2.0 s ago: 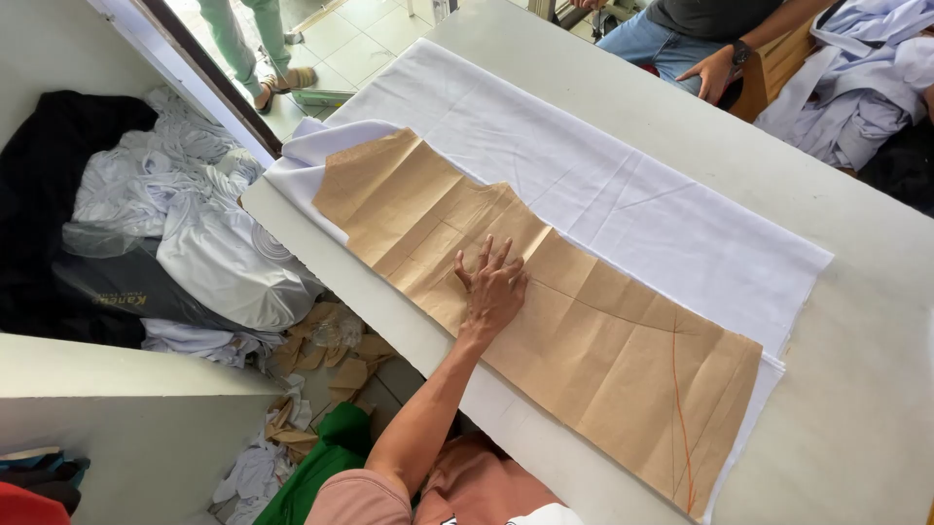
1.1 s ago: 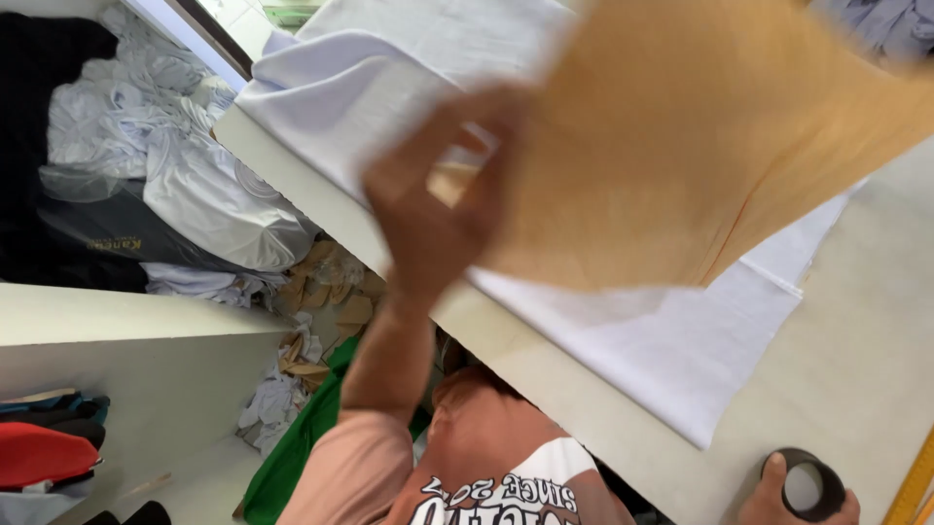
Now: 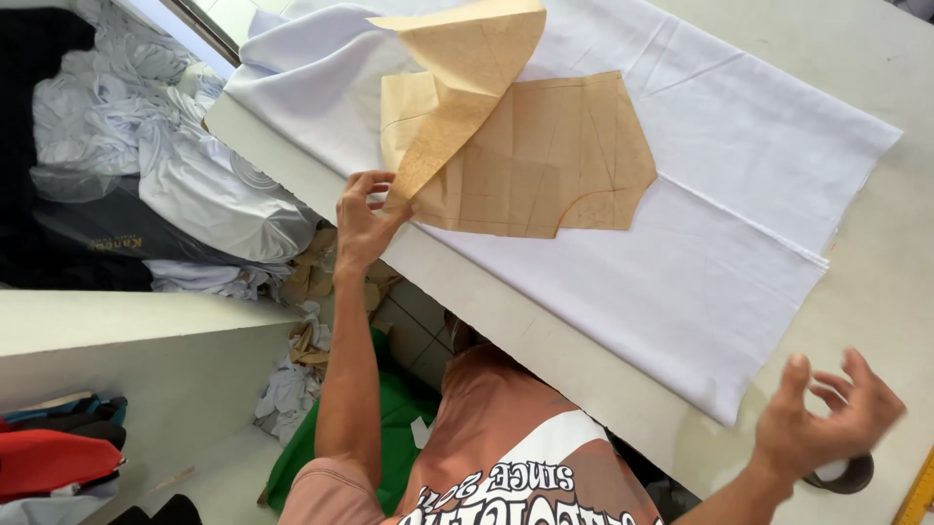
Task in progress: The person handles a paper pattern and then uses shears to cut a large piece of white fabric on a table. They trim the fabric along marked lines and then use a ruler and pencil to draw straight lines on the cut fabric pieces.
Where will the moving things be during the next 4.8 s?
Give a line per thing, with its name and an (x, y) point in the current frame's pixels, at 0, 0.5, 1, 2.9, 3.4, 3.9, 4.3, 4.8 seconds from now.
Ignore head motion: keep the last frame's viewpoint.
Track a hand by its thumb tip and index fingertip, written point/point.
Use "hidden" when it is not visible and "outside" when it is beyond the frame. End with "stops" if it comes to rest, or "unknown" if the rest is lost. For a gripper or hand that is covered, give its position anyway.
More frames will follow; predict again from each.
brown paper pattern: (489, 139) (438, 149) (456, 185) (192, 321) (157, 323) (174, 328) (233, 346) (63, 373)
left hand: (420, 204)/(396, 179) (467, 231)/(470, 224) (440, 262)/(419, 266) (26, 419)/(22, 444) (75, 398)/(12, 368) (57, 392)/(23, 388) (46, 425)/(56, 402) outside
right hand: (801, 353)/(848, 351) (556, 203)/(462, 187) (484, 98)/(519, 147) unknown

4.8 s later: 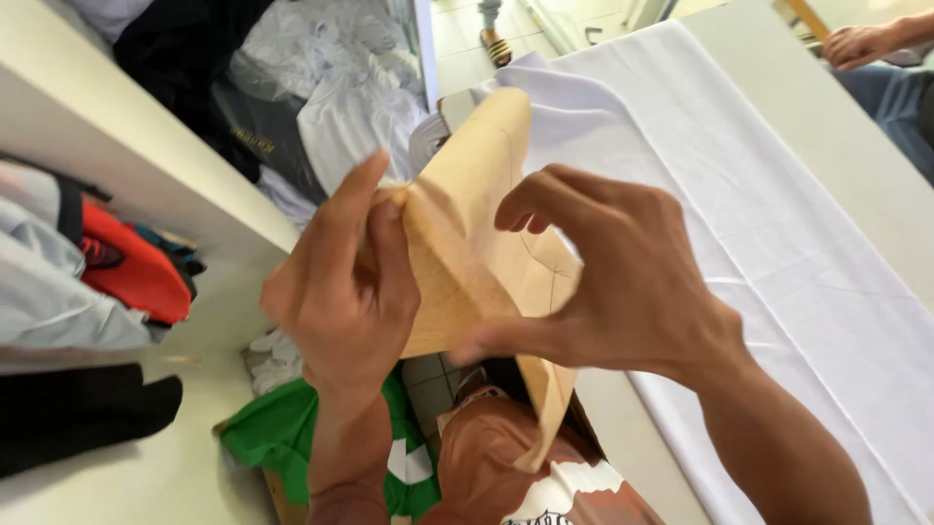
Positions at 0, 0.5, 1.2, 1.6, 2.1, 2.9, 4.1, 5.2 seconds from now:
brown paper pattern: (460, 233) (286, 353) (346, 288) (303, 255) (377, 300) (468, 349) outside outside
left hand: (378, 209)/(371, 171) (365, 214)/(363, 203) (233, 251)/(268, 258) (301, 300)/(301, 321) (375, 333)/(378, 337) (417, 382)/(436, 382) outside (467, 486)/(481, 441)
right hand: (481, 321)/(508, 228) (386, 302)/(426, 214) (368, 253)/(410, 238) (405, 288)/(426, 301) (443, 324)/(453, 334) (465, 432)/(487, 423) outside outside

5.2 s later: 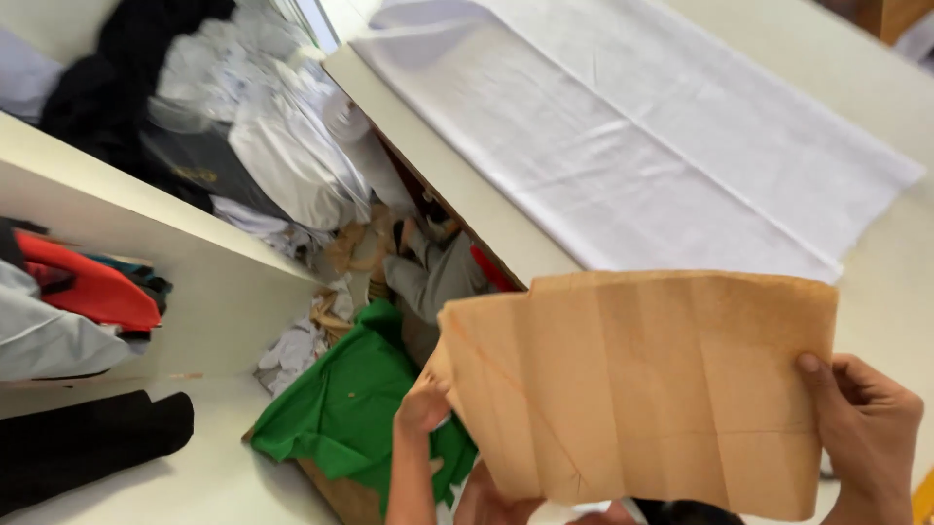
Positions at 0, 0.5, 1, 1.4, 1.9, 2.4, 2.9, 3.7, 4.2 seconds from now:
brown paper pattern: (642, 386) (684, 361) (621, 334) (616, 329) (527, 312) (539, 185) (627, 299) outside outside
left hand: (442, 377)/(452, 343) (556, 338)/(558, 331) (566, 338)/(556, 326) (556, 337)/(552, 333) (536, 323)/(531, 312) (524, 214)/(527, 213) (568, 266)/(586, 240) (539, 287)/(543, 282) (570, 278)/(572, 277)
right hand: (807, 354)/(802, 370) (801, 389)/(807, 402) (712, 355)/(728, 347) (687, 361)/(702, 336) (539, 347)/(550, 314) (547, 286)/(599, 250) (594, 339)/(614, 329) outside outside

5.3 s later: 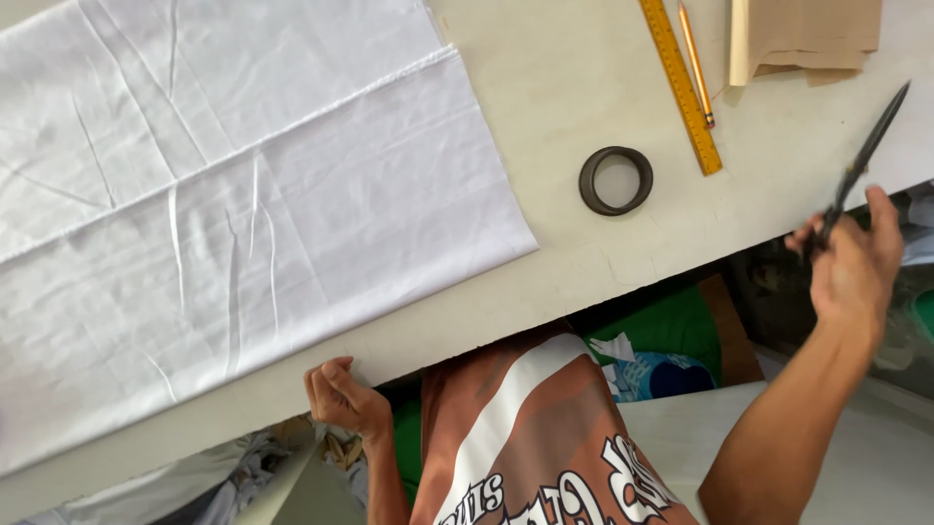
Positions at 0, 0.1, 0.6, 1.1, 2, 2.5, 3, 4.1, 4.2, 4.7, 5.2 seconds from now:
black tailor's shears: (852, 175) (855, 217) (593, 365) (566, 340) (559, 337) (565, 335) (572, 329) (576, 316) (575, 314) (575, 313) (581, 302)
left hand: (330, 371)/(351, 361) (340, 368)/(360, 361) (405, 344)/(411, 348) (440, 313)/(436, 301) (452, 309)/(447, 283) stops
right hand: (830, 224)/(882, 187) (836, 262)/(890, 218) (612, 431)/(610, 370) (575, 401)/(576, 351) (567, 399)/(572, 353) (576, 399)/(576, 351) (586, 397)/(585, 349) (591, 374)/(586, 324) (594, 374)/(588, 324) (599, 375)/(590, 325) (606, 359)/(591, 310)

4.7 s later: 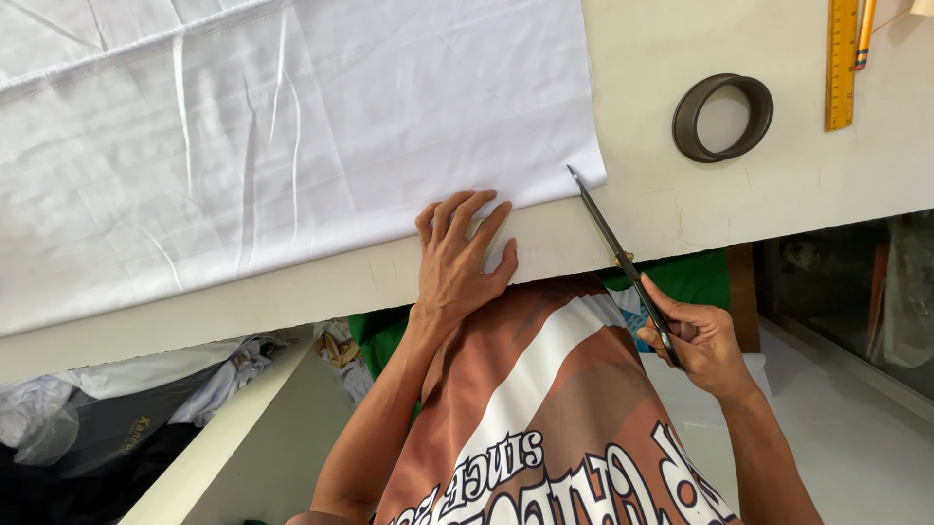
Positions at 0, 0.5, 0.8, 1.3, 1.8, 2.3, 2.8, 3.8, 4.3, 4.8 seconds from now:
black tailor's shears: (626, 264) (634, 254) (633, 250) (636, 246) (631, 234) (638, 223) (627, 215) (618, 198) (618, 193) (608, 189)
right hand: (643, 335)/(646, 282) (655, 320)/(651, 265) (656, 316)/(651, 264) (661, 309)/(655, 253) (659, 300)/(651, 245) (673, 284)/(659, 233) (666, 277)/(648, 225) (654, 263)/(641, 208) (653, 254)/(637, 201) (646, 254)/(633, 200)

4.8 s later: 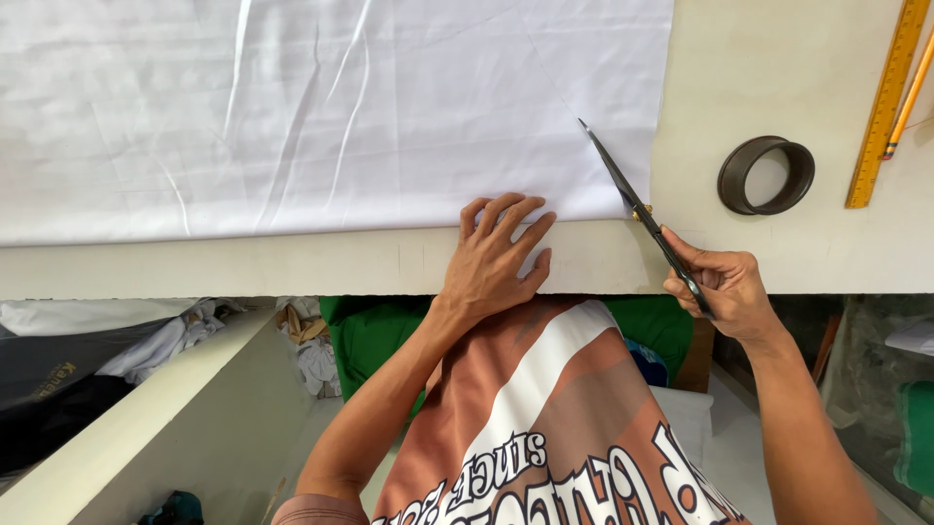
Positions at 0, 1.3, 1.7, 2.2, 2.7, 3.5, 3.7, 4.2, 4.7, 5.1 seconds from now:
black tailor's shears: (645, 217) (638, 205) (636, 206) (637, 202) (639, 196) (630, 186) (621, 176) (620, 176) (609, 164) (603, 166)
right hand: (671, 286)/(666, 233) (660, 278)/(657, 221) (660, 275)/(655, 222) (660, 269)/(657, 220) (664, 262)/(658, 210) (658, 256)/(648, 201) (645, 248)/(640, 194) (642, 245)/(639, 193) (632, 233)/(628, 182) (619, 239)/(620, 189)

